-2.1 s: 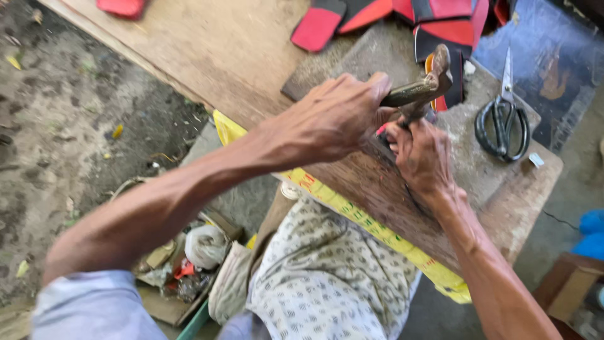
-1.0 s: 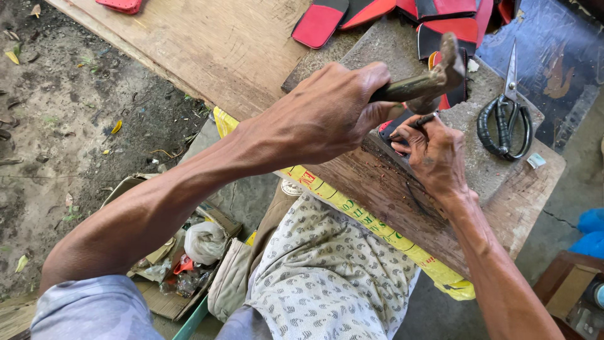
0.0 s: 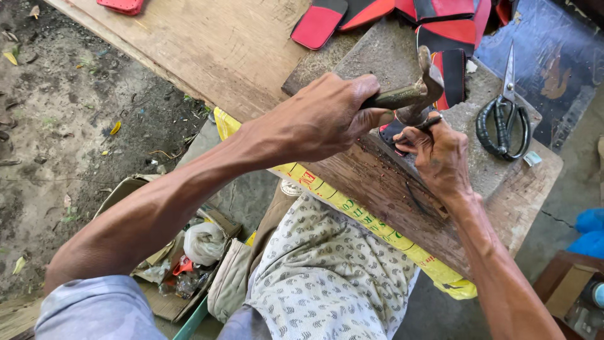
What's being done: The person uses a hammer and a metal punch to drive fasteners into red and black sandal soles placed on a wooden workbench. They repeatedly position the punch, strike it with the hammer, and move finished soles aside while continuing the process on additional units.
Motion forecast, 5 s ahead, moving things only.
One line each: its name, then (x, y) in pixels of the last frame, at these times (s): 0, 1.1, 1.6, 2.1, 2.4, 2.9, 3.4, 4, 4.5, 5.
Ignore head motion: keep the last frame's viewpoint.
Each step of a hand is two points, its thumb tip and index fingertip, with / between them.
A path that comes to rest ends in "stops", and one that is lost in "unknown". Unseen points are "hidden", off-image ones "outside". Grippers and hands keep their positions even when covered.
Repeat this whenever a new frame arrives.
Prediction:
claw hammer: (408, 96) (418, 91) (411, 100) (406, 107) (372, 120) (362, 115) (366, 116) (467, 83) (452, 95) (428, 117)
metal punch: (421, 127) (415, 129) (414, 130) (423, 132) (435, 136) (432, 133) (429, 136) (424, 136) (422, 137) (417, 139)
left hand: (391, 115)/(366, 107) (403, 110)/(378, 99) (438, 102)/(416, 83) (386, 124)/(364, 123) (361, 133)/(345, 128) (356, 128)/(341, 123) (357, 128)/(340, 125) (451, 103)/(425, 96) (440, 109)/(416, 102) (413, 131)/(400, 115)
right hand: (408, 127)/(406, 122) (403, 130)/(402, 134) (402, 130)/(402, 136) (410, 134)/(410, 132) (423, 131)/(417, 136) (423, 134)/(417, 141) (420, 137)/(415, 141) (414, 137)/(413, 136) (413, 137)/(411, 141) (415, 144)/(412, 147)

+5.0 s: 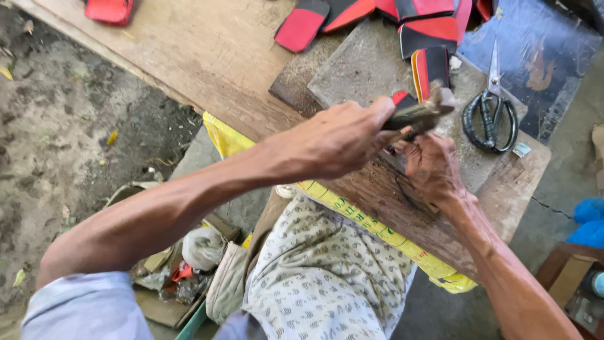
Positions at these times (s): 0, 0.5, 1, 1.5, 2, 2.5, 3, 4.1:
claw hammer: (413, 114) (371, 123) (359, 100) (405, 69) (428, 89) (415, 96) (319, 101) (319, 101)
metal punch: (408, 137) (422, 131) (414, 128) (409, 132) (407, 134) (403, 137) (430, 127) hidden
black sole piece with red strip: (400, 102) (400, 102) (400, 102) (400, 102) (400, 102) (400, 102) (400, 102) (134, 1)
left hand: (400, 129)/(388, 114) (357, 138)/(343, 129) (358, 110)/(348, 111) (406, 79)/(391, 75) (425, 101)/(411, 87) (393, 104)/(390, 106) (361, 92)/(374, 68) (154, 23)/(126, 18)
right hand: (406, 142)/(404, 144) (411, 129)/(413, 134) (405, 128)/(403, 134) (398, 131)/(400, 136) (396, 135)/(399, 137) (398, 137)/(399, 137) (430, 119)/(422, 129) (443, 98)/(442, 107)

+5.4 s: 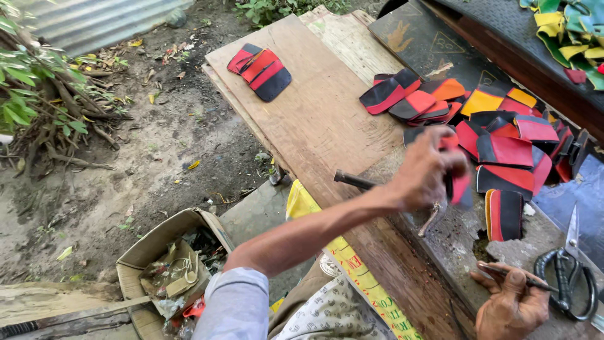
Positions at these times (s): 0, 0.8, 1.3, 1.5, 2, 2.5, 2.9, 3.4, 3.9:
metal punch: (517, 278) (532, 296) (523, 295) (523, 293) (530, 296) (529, 307) (526, 303) (508, 290) (473, 263)
red sole piece with black end: (455, 172) (473, 254) (472, 257) (471, 255) (510, 284) (509, 286) (484, 248) (479, 257) (478, 248)
left hand: (446, 181)/(454, 171) (454, 252)/(465, 243) (442, 251)/(461, 242) (442, 250)/(465, 244) (457, 272)/(467, 268) (445, 278)/(457, 274) (457, 242)/(461, 219) (445, 247)/(452, 236) (448, 223)/(448, 218)
right hand: (518, 271)/(511, 274) (533, 291)/(531, 288) (513, 283)/(510, 284) (517, 283)/(514, 284) (546, 290)/(531, 288) (560, 305)/(538, 302) (519, 298)/(519, 296) (506, 285)/(501, 282) (463, 258)/(459, 259)

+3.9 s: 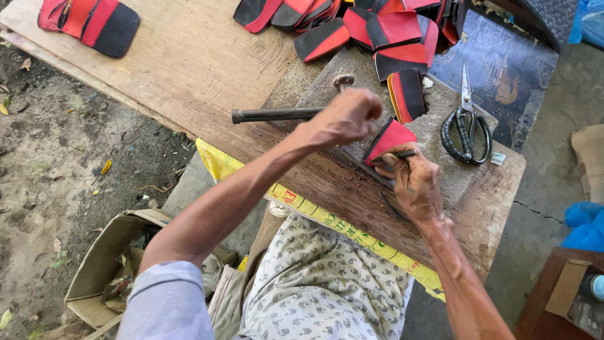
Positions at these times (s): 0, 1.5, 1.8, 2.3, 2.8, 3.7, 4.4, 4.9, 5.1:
claw hammer: (300, 114) (390, 80) (400, 111) (372, 52) (359, 133) (317, 103) stops
metal punch: (398, 156) (387, 148) (388, 149) (385, 149) (399, 147) (424, 153) (458, 162) (444, 147) (416, 146)
red sole piece with black end: (390, 144) (390, 144) (390, 144) (390, 144) (390, 144) (399, 142) (409, 147) (395, 143) (395, 140)
left hand: (370, 127)/(368, 122) (386, 105)/(374, 98) (396, 127)/(379, 116) (394, 76)/(392, 72) (359, 144)/(336, 141) (383, 154)/(376, 138) (381, 160)/(395, 150) (373, 163)/(379, 147) (374, 164)/(373, 151)
right hand: (388, 155)/(386, 158) (375, 149)/(379, 153) (376, 150)/(379, 153) (373, 151)/(377, 154) (389, 145)/(390, 150) (433, 145)/(420, 148) (469, 157)/(454, 159) (442, 138)/(435, 143) (407, 145)/(404, 151)

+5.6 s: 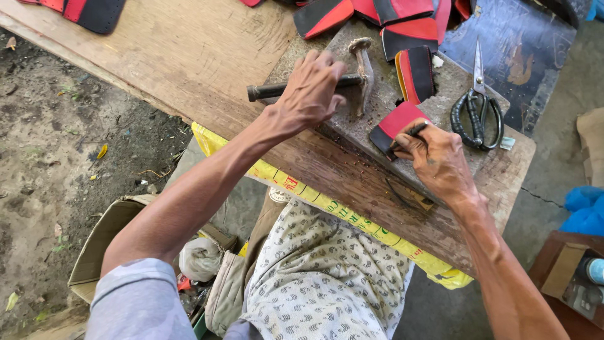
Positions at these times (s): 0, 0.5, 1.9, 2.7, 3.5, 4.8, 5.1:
claw hammer: (326, 84) (329, 83) (347, 91) (312, 92) (312, 92) (405, 53) (434, 71)
metal punch: (411, 133) (409, 138) (423, 132) (460, 147) (422, 140) (395, 132) (395, 129)
left hand: (340, 99)/(338, 75) (338, 89)/(323, 78) (340, 100)/(329, 92) (388, 117)/(383, 118) (364, 138)/(373, 127) (400, 81)/(390, 62) (421, 98)/(407, 86)
right hand: (402, 135)/(397, 136) (400, 141)/(399, 144) (414, 126)/(413, 135) (462, 142)/(453, 144) (417, 134)/(411, 136) (381, 131)/(384, 138) (384, 130)/(388, 139)

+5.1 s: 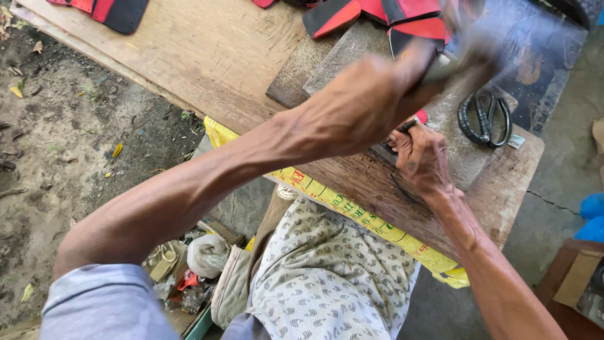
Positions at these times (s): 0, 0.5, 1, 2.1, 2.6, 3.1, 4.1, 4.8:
claw hammer: (444, 68) (394, 90) (457, 11) (373, 94) (408, 74) (467, 12) (359, 87) (366, 73)
metal punch: (404, 127) (412, 131) (410, 133) (406, 127) (404, 127) (387, 137) (455, 143) (396, 120)
left hand: (430, 94)/(416, 83) (393, 104)/(368, 101) (435, 81)/(423, 67) (368, 107)/(343, 99) (395, 94)/(374, 87) (487, 60)/(473, 29) (368, 88)/(365, 95) (372, 85)/(359, 92)
right hand: (393, 128)/(396, 137) (401, 130)/(402, 135) (397, 134)/(398, 139) (398, 124)/(397, 133) (392, 128)/(390, 130) (395, 125)/(390, 129) (444, 139)/(444, 148) (384, 120)/(383, 126)

